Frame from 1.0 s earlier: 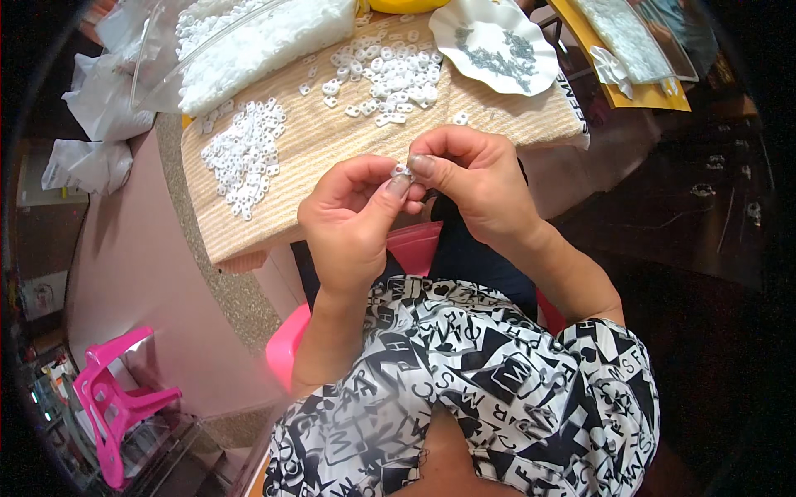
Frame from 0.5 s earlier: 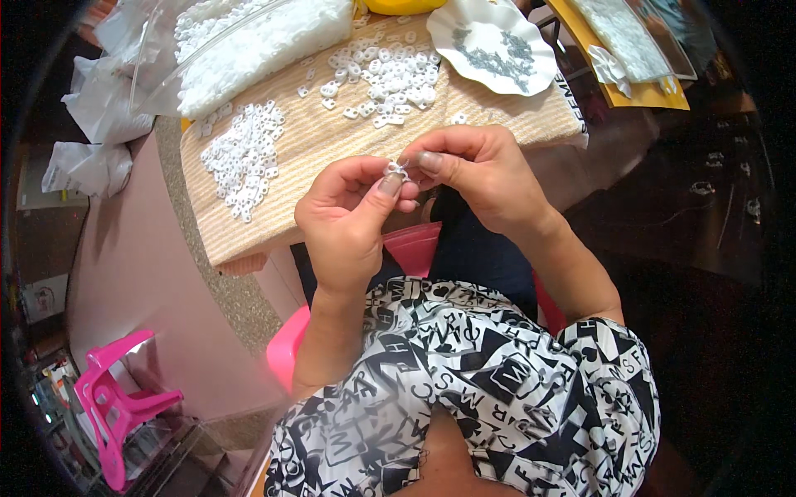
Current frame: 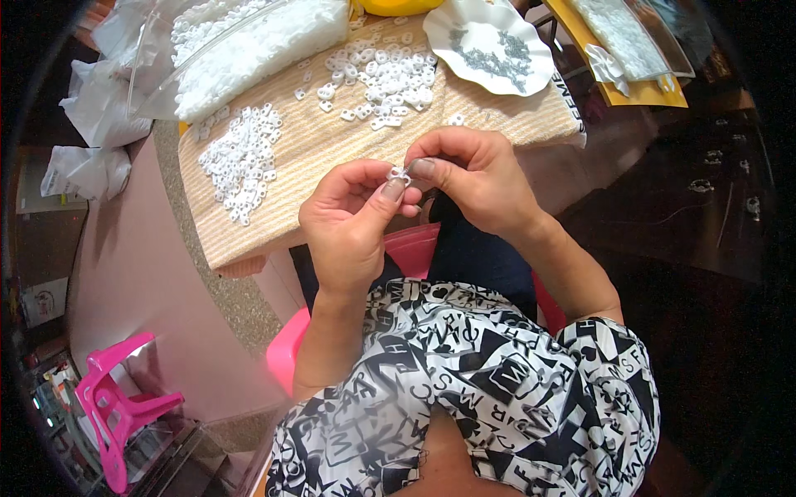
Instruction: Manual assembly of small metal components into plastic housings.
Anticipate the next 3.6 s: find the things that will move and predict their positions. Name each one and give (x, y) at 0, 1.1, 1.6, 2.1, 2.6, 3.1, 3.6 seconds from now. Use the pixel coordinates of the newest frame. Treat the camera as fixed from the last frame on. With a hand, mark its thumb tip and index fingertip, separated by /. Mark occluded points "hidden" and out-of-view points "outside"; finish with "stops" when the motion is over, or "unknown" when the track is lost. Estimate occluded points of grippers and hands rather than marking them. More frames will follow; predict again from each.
small white plastic housing: (398, 175) (342, 157) hidden hidden hidden hidden hidden
left hand: (392, 182)/(390, 168) (339, 163)/(334, 150) (264, 158)/(260, 148) (274, 121)/(279, 112) (278, 125)/(277, 123) (273, 126)/(269, 127) (463, 40)/(458, 37)
right hand: (417, 168)/(409, 167) (482, 57)/(468, 47) (499, 50)/(495, 45) (515, 47)/(507, 42) (537, 51)/(536, 45) (543, 51)/(539, 46) (521, 48)/(515, 41)

